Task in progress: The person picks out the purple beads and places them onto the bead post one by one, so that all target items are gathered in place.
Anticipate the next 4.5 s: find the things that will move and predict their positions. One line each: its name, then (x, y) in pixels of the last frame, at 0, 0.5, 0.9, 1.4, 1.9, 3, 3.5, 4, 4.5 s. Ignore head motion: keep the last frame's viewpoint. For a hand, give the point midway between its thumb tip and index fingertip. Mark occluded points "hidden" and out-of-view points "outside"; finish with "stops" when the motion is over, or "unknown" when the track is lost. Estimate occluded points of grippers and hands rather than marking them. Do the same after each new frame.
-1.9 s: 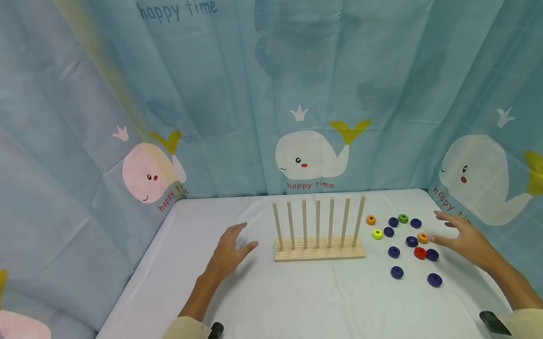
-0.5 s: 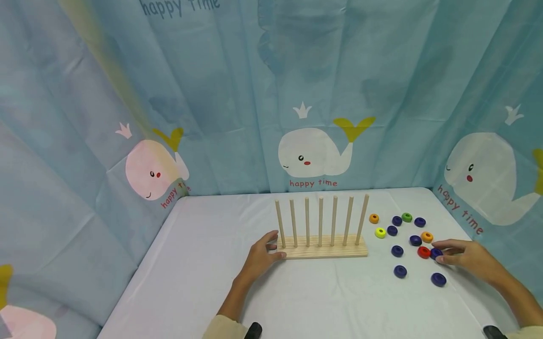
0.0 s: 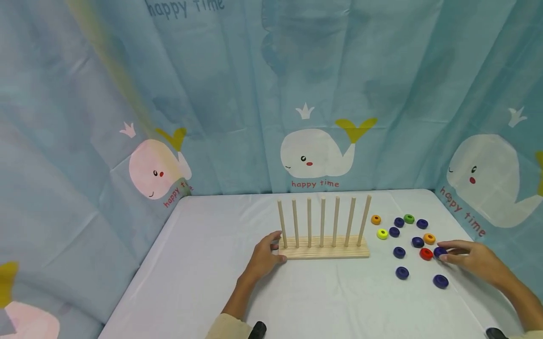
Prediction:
purple bead: (440, 252) (438, 241) (428, 233) (413, 223) (402, 216) (377, 205) (360, 200) (341, 198) (327, 192)
right hand: (437, 254) (437, 242) (425, 235) (410, 223) (401, 217) (375, 208) (359, 203) (339, 199) (324, 193)

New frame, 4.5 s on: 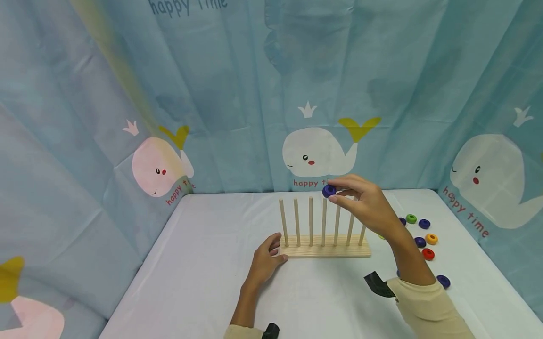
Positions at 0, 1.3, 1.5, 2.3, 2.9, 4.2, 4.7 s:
purple bead: (329, 191) (297, 196) (293, 196) (286, 198) (282, 197) (287, 244) (287, 244)
right hand: (326, 193) (293, 197) (289, 198) (280, 199) (276, 199) (303, 196) (328, 201)

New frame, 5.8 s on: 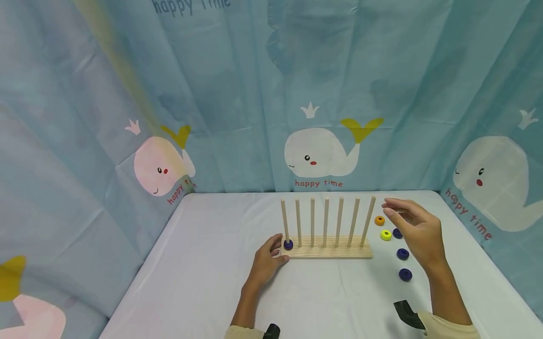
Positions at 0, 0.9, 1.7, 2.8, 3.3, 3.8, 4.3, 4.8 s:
right hand: (383, 209) (410, 210) (417, 221) (423, 236) (422, 237) (419, 241) (419, 242) (418, 236)

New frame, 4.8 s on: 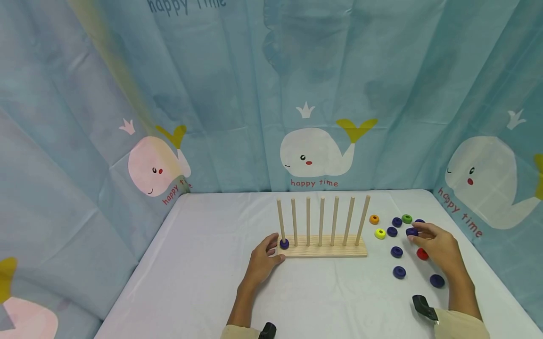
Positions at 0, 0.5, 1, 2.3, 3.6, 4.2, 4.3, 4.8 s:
purple bead: (411, 233) (407, 229) (404, 220) (398, 207) (370, 191) (346, 191) (342, 192) (328, 193)
right hand: (411, 234) (404, 231) (400, 220) (395, 207) (366, 194) (343, 193) (339, 194) (322, 196)

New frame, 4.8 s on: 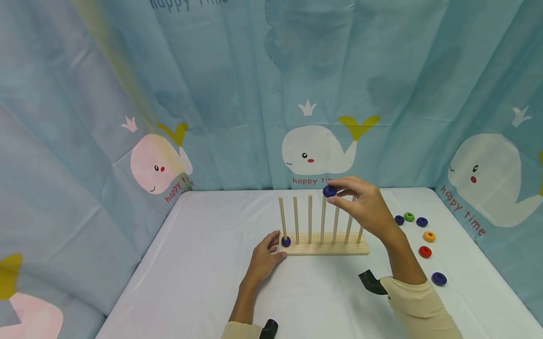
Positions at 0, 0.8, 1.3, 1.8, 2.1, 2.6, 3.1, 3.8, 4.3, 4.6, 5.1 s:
purple bead: (330, 191) (308, 191) (301, 193) (292, 195) (288, 198) (283, 197) (282, 195) (285, 238) stops
right hand: (324, 194) (303, 194) (296, 195) (287, 197) (282, 200) (278, 200) (276, 197) (278, 197) (291, 194) (306, 192) (333, 188)

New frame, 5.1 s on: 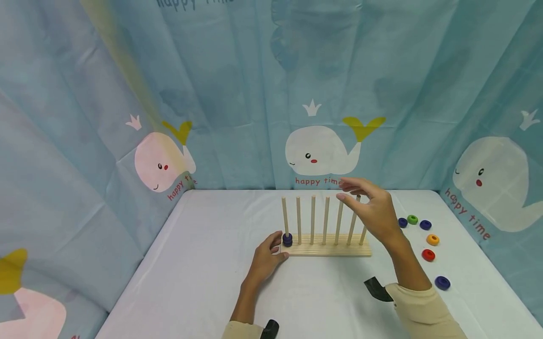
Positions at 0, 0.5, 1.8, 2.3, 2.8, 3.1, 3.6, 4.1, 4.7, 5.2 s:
right hand: (336, 189) (369, 190) (423, 210) (427, 216) (427, 221) (427, 223) (427, 224) (425, 226) (424, 229) (430, 229)

